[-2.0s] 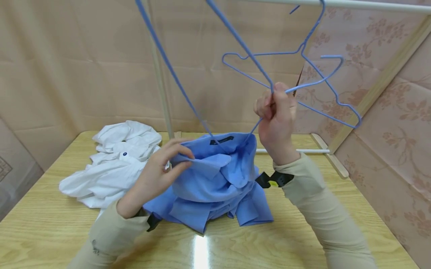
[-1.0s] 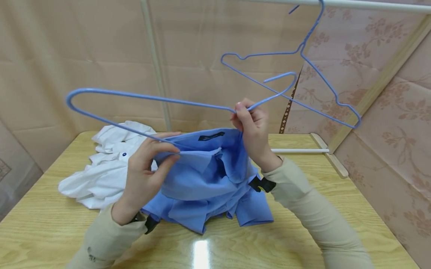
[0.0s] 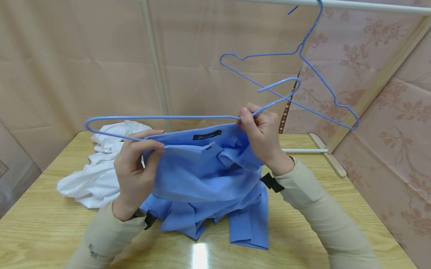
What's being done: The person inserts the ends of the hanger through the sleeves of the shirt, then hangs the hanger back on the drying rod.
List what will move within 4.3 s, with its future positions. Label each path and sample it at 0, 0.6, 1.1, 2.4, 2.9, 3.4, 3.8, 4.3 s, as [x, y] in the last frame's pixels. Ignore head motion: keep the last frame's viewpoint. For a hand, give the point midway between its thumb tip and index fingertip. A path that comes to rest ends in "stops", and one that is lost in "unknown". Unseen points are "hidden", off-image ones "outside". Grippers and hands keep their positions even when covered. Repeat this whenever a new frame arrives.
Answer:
blue button-up shirt: [205, 181] [211, 180] [216, 180] [225, 188] [224, 186] [227, 183] [227, 184] [220, 182]
blue wire hanger: [251, 117] [262, 115] [268, 114] [218, 137] [237, 118] [251, 110] [246, 114] [235, 108]
left hand: [164, 145] [168, 148] [167, 148] [191, 153] [188, 145] [174, 145] [181, 146] [170, 140]
right hand: [242, 117] [257, 103] [265, 104] [208, 137] [225, 119] [241, 108] [236, 113] [252, 107]

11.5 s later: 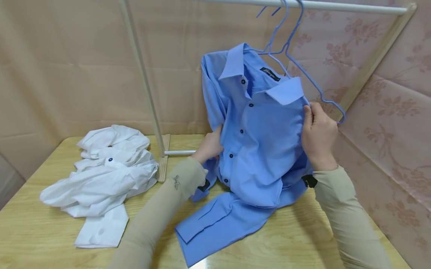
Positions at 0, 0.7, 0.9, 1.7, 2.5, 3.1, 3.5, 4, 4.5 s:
white button-up shirt: [108, 173] [108, 173] [108, 173] [108, 173] [108, 173] [108, 173] [108, 173] [108, 173] [119, 172]
left hand: [223, 133] [222, 136] [219, 137] [199, 140] [151, 146] [125, 145] [126, 154] [124, 165] [130, 175]
right hand: [307, 105] [313, 100] [314, 102] [288, 124] [228, 134] [181, 157] [160, 165] [151, 164] [144, 169]

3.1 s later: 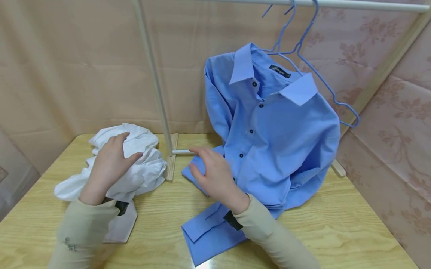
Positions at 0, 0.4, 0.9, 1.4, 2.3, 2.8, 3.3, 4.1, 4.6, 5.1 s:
white button-up shirt: [128, 172] [128, 172] [128, 172] [132, 170] [129, 173] [130, 173] [129, 178] [140, 186] [164, 176] [178, 169]
left hand: [135, 144] [136, 152] [134, 164] [139, 174] [133, 168] [138, 156] [141, 149] [155, 150] [167, 152] [169, 151]
right hand: [190, 157] [169, 164] [160, 163] [153, 167] [153, 162] [152, 157] [153, 150] [174, 143] [196, 126] [211, 118]

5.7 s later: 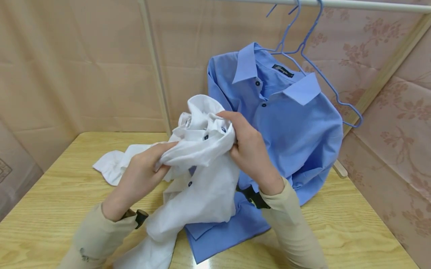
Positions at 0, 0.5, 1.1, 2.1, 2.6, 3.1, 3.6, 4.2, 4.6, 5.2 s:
white button-up shirt: [201, 168] [199, 179] [190, 185] [188, 191] [189, 189] [195, 176] [193, 173] [193, 183] [190, 189] [190, 188]
left hand: [174, 153] [167, 152] [154, 151] [177, 167] [180, 177] [176, 164] [173, 156] [179, 163] [175, 157] [175, 154]
right hand: [228, 125] [222, 145] [204, 171] [200, 199] [210, 186] [220, 159] [221, 163] [218, 177] [210, 192] [189, 208]

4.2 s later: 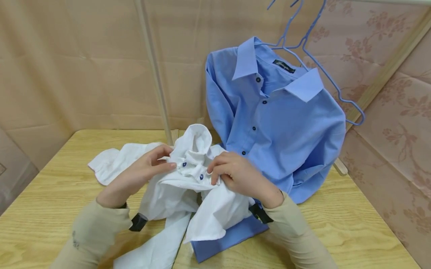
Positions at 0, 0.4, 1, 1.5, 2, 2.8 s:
white button-up shirt: [192, 183] [189, 188] [189, 187] [196, 191] [199, 191] [207, 187]
left hand: [177, 162] [173, 156] [173, 153] [174, 155] [193, 181] [189, 167]
right hand: [218, 177] [209, 191] [188, 208] [215, 168] [208, 158] [225, 148]

